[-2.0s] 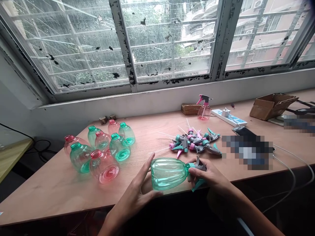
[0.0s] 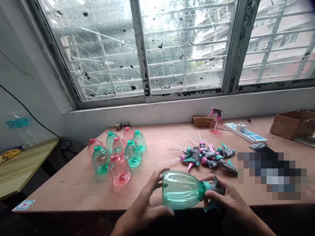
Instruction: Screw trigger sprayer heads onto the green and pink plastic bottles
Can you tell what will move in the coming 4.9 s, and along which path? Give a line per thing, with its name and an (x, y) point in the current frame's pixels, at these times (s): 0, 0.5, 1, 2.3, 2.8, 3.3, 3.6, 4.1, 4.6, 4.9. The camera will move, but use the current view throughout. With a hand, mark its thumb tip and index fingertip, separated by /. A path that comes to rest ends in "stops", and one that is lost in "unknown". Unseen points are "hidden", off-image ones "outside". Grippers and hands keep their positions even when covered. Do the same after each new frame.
green translucent plastic bottle: (182, 190) (176, 208) (167, 213) (217, 132) stops
teal and grey trigger sprayer head: (214, 191) (221, 224) (209, 212) (224, 117) stops
pink translucent plastic bottle: (119, 172) (119, 172) (119, 172) (119, 172) (119, 172) (119, 172) (120, 171) (156, 169) (174, 168) (166, 164)
pink and grey trigger sprayer head: hidden hidden hidden hidden hidden hidden hidden (209, 147) (214, 131) (229, 152)
left hand: (174, 215)/(166, 169) (150, 210)/(164, 183) (136, 229)/(151, 197) unknown
right hand: (203, 189)/(200, 184) (215, 234)/(204, 207) (203, 205)/(193, 204) (222, 115)/(229, 114) (238, 101)/(255, 104) (211, 141)/(210, 137) (212, 154)/(208, 150) (207, 147)/(202, 144) (218, 132)/(212, 131) (233, 149)/(225, 152)

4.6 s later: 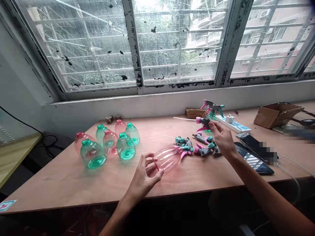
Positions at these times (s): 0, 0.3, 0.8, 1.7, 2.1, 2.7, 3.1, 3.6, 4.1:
pink translucent plastic bottle: (167, 159) (159, 156) (158, 158) (166, 167) (167, 169) (168, 173) (168, 170) stops
pink and grey trigger sprayer head: (206, 123) (219, 142) (215, 145) (195, 165) (197, 169) stops
left hand: (162, 170)/(155, 157) (144, 159)/(148, 152) (141, 159)/(146, 152) (149, 164)/(153, 155) (157, 172)/(155, 156) (166, 184)/(153, 153) stops
right hand: (210, 123)/(204, 122) (223, 139)/(215, 142) (223, 142)/(216, 145) (188, 168)/(186, 161) (188, 170)/(188, 164) (187, 174)/(187, 168) (188, 171)/(187, 167) stops

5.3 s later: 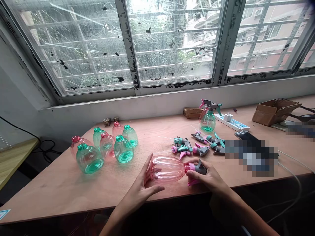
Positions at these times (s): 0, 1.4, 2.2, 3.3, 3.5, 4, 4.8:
left hand: (162, 184)/(152, 154) (162, 184)/(155, 158) (164, 189)/(153, 157) (164, 192)/(150, 155) (163, 189)/(155, 157) (163, 188)/(152, 155) (161, 185)/(152, 156)

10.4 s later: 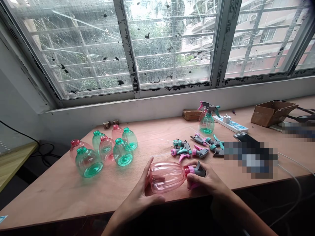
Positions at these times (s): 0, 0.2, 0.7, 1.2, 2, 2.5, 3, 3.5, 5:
left hand: (164, 196)/(152, 159) (163, 197)/(154, 161) (162, 198)/(154, 162) (162, 197)/(153, 160) (161, 193)/(153, 162) (162, 194)/(153, 161) (164, 195)/(154, 160) (164, 195)/(154, 159) (161, 190)/(154, 159)

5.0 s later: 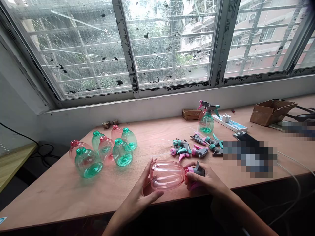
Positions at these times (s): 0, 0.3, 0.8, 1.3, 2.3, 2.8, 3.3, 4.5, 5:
pink translucent plastic bottle: (167, 174) (167, 175) (167, 175) (168, 173) (168, 174) (168, 177) (172, 185) (184, 112) (190, 121)
pink and grey trigger sprayer head: (196, 171) (196, 172) (196, 172) (196, 171) (196, 171) (196, 172) (201, 174) (187, 98) (193, 107)
left hand: (161, 190)/(153, 159) (160, 188)/(152, 159) (158, 186)/(152, 159) (160, 188)/(153, 160) (162, 189)/(153, 159) (163, 193)/(155, 161) (161, 201)/(155, 172) (160, 187)/(151, 160) (161, 188)/(153, 161)
right hand: (186, 173)/(186, 171) (186, 174)/(187, 173) (187, 174)/(188, 173) (186, 173)/(188, 173) (187, 173)/(188, 173) (187, 175)/(185, 170) (191, 171)/(194, 180) (185, 102)/(187, 101) (192, 110)/(194, 107)

